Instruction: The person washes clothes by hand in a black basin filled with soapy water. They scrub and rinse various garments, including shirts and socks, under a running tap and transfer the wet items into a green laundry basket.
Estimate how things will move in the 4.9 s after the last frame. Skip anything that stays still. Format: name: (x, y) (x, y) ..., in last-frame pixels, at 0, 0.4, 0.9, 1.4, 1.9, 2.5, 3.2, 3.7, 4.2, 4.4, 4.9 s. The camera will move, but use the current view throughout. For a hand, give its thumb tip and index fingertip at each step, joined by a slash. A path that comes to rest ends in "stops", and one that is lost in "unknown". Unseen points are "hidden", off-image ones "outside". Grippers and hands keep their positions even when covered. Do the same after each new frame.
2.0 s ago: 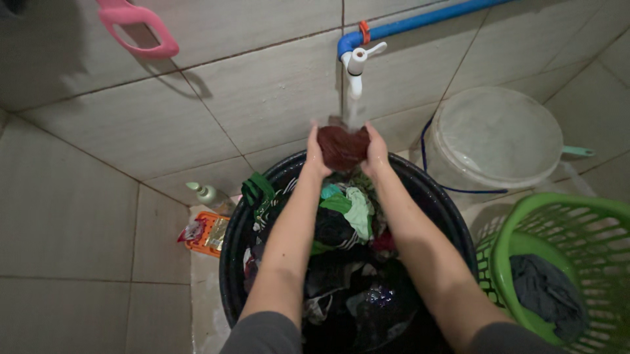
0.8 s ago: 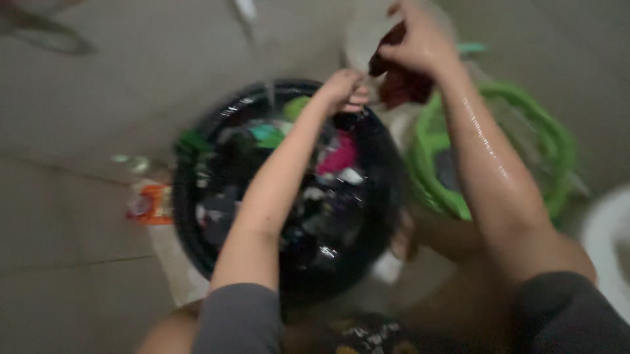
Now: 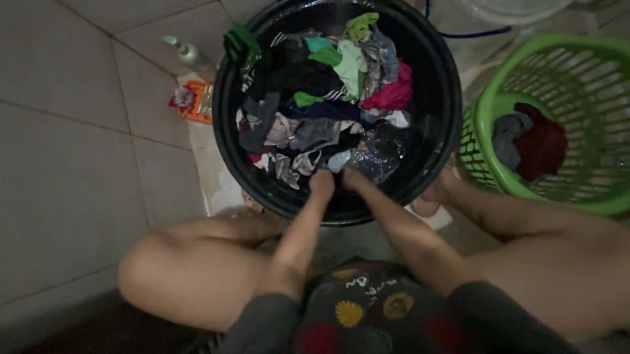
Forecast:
black garment: (339, 187) (366, 173) (379, 149) (379, 157) (393, 122) (387, 134) (373, 131) (406, 5) (375, 18) (375, 18) (364, 14)
left hand: (330, 172)/(327, 171) (369, 148)/(360, 131) (372, 153)/(376, 130) (371, 169)/(374, 150) (392, 92)/(387, 87) (375, 128)/(372, 134) (380, 143)/(383, 139) outside outside outside outside
right hand: (338, 193)/(341, 168) (375, 159)/(373, 139) (387, 126)/(395, 111) (385, 135)/(390, 115) (397, 104)/(397, 95) (403, 102)/(420, 88) (378, 127)/(384, 115) outside outside outside outside

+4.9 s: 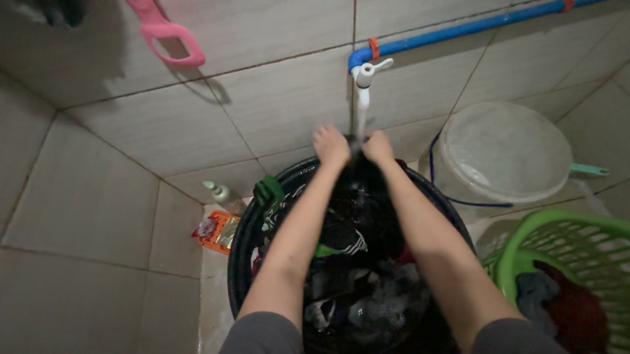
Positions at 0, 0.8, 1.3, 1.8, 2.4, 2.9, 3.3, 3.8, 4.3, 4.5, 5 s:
black garment: (361, 187) (368, 189) (353, 182) (365, 185) (358, 160) (357, 176) (366, 192) (346, 156) (360, 153) (356, 155) (356, 172)
left hand: (349, 145)/(337, 129) (355, 156)/(352, 151) (344, 138)/(337, 136) (348, 133)/(346, 143) (341, 142)/(351, 151) (348, 129)/(353, 137) (355, 177)/(343, 178) (341, 111)/(347, 115) (343, 138)/(351, 153) (347, 135)/(350, 150) (349, 173)/(347, 181)
right hand: (355, 144)/(359, 139) (360, 140)/(354, 134) (368, 165)/(373, 161) (359, 137)/(357, 134) (364, 137)/(363, 142) (368, 139)/(379, 145) (363, 138)/(356, 136) (347, 161)/(355, 146) (356, 140)/(361, 138) (357, 138)/(361, 142) (359, 137)/(357, 135)

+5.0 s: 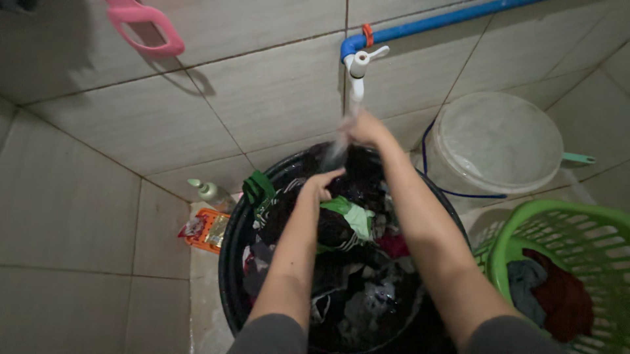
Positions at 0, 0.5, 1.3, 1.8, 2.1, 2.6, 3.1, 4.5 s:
black garment: (349, 167) (340, 166) (336, 150) (341, 162) (351, 164) (332, 141) (345, 155) (337, 159)
left hand: (342, 168)/(340, 176) (322, 145)/(332, 152) (329, 133)/(342, 139) (329, 140)/(338, 149) (333, 149)/(333, 149) (303, 110)/(318, 110) (333, 120)/(336, 127) (305, 136)/(316, 145)
right hand: (351, 131)/(349, 130) (350, 126)/(342, 125) (343, 131)/(345, 136) (357, 134)/(355, 127) (349, 131)/(340, 127) (348, 151)/(349, 145) (360, 132)/(365, 134) (347, 144)/(348, 141)

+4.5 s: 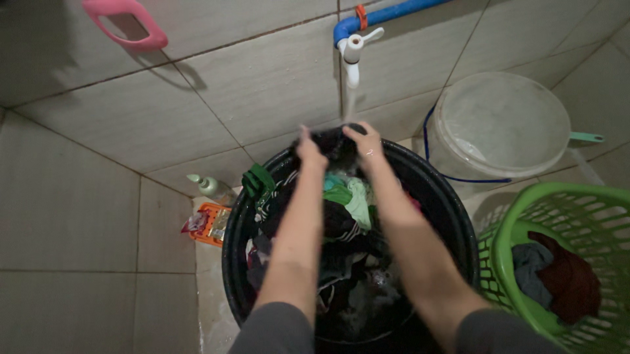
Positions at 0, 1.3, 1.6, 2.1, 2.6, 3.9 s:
black garment: (335, 148) (341, 148) (350, 153) (324, 140) (334, 146) (325, 137)
left hand: (301, 124)/(313, 133) (325, 130)/(321, 138) (334, 135)/(336, 144) (289, 107)/(298, 106) (312, 111)/(322, 114) (278, 97)/(299, 98)
right hand: (345, 132)/(346, 129) (358, 125)/(360, 120) (345, 121)/(339, 117) (339, 143)/(346, 128) (343, 119)/(348, 120) (374, 135)/(371, 127)

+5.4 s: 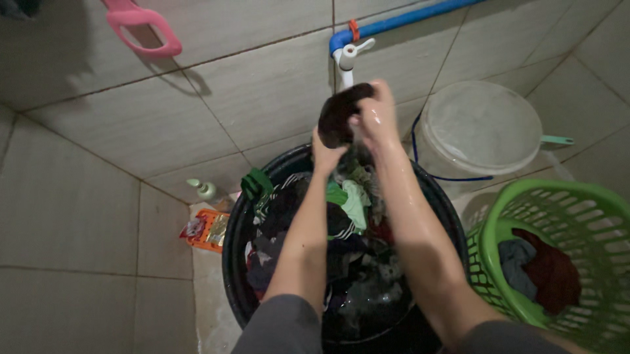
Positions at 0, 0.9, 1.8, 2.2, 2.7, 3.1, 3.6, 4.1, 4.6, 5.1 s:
black garment: (342, 116) (337, 149) (342, 145) (343, 144) (358, 187) (346, 215) (499, 207) (525, 261) stops
gray underwear with blue waistband: hidden hidden hidden hidden hidden hidden hidden (378, 264) (354, 288) (379, 240)
left hand: (346, 146)/(322, 123) (334, 153)/(338, 129) (320, 127)/(329, 125) (317, 131)/(337, 128) (379, 176)/(370, 180) (372, 201)/(365, 197) (409, 201)/(407, 211) (368, 282)/(372, 273) (343, 308)/(341, 302) (368, 263)/(355, 241)
right hand: (360, 105)/(362, 92) (364, 133)/(351, 133) (367, 129)/(350, 129) (359, 121)/(360, 117) (324, 243)/(322, 233) (320, 254)/(308, 240) (502, 180)/(515, 184) (374, 263)/(372, 259) (370, 256)/(366, 242) (387, 233)/(391, 226)

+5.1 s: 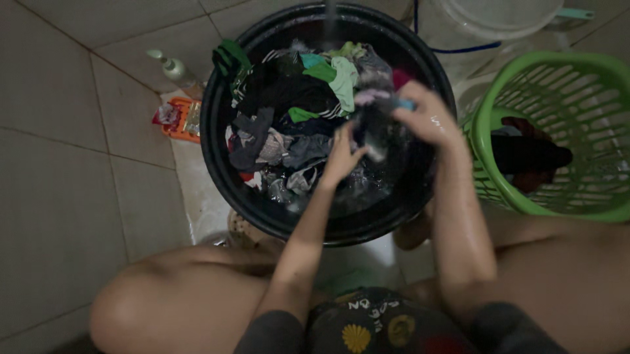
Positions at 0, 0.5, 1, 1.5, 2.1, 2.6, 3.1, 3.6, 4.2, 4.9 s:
gray underwear with blue waistband: (384, 128) (365, 159) (352, 174) (363, 155) (374, 154) (359, 157) (372, 172) (372, 142) (360, 175) (368, 157)
left hand: (367, 154)/(355, 132) (352, 167)/(345, 158) (341, 168)/(339, 164) (327, 177)/(330, 176) (358, 151)/(359, 148) (357, 168)/(355, 165) (368, 139)/(366, 141) (340, 125)/(343, 122) (349, 169)/(347, 165) (354, 152)/(361, 151)
right hand: (396, 117)/(401, 110) (386, 130)/(403, 111) (369, 179)/(367, 161) (399, 145)/(393, 135) (387, 147)/(384, 138) (362, 161)/(363, 151) (364, 153)/(361, 154) (401, 149)/(396, 141) (372, 163)/(370, 153) (399, 149)/(397, 149)

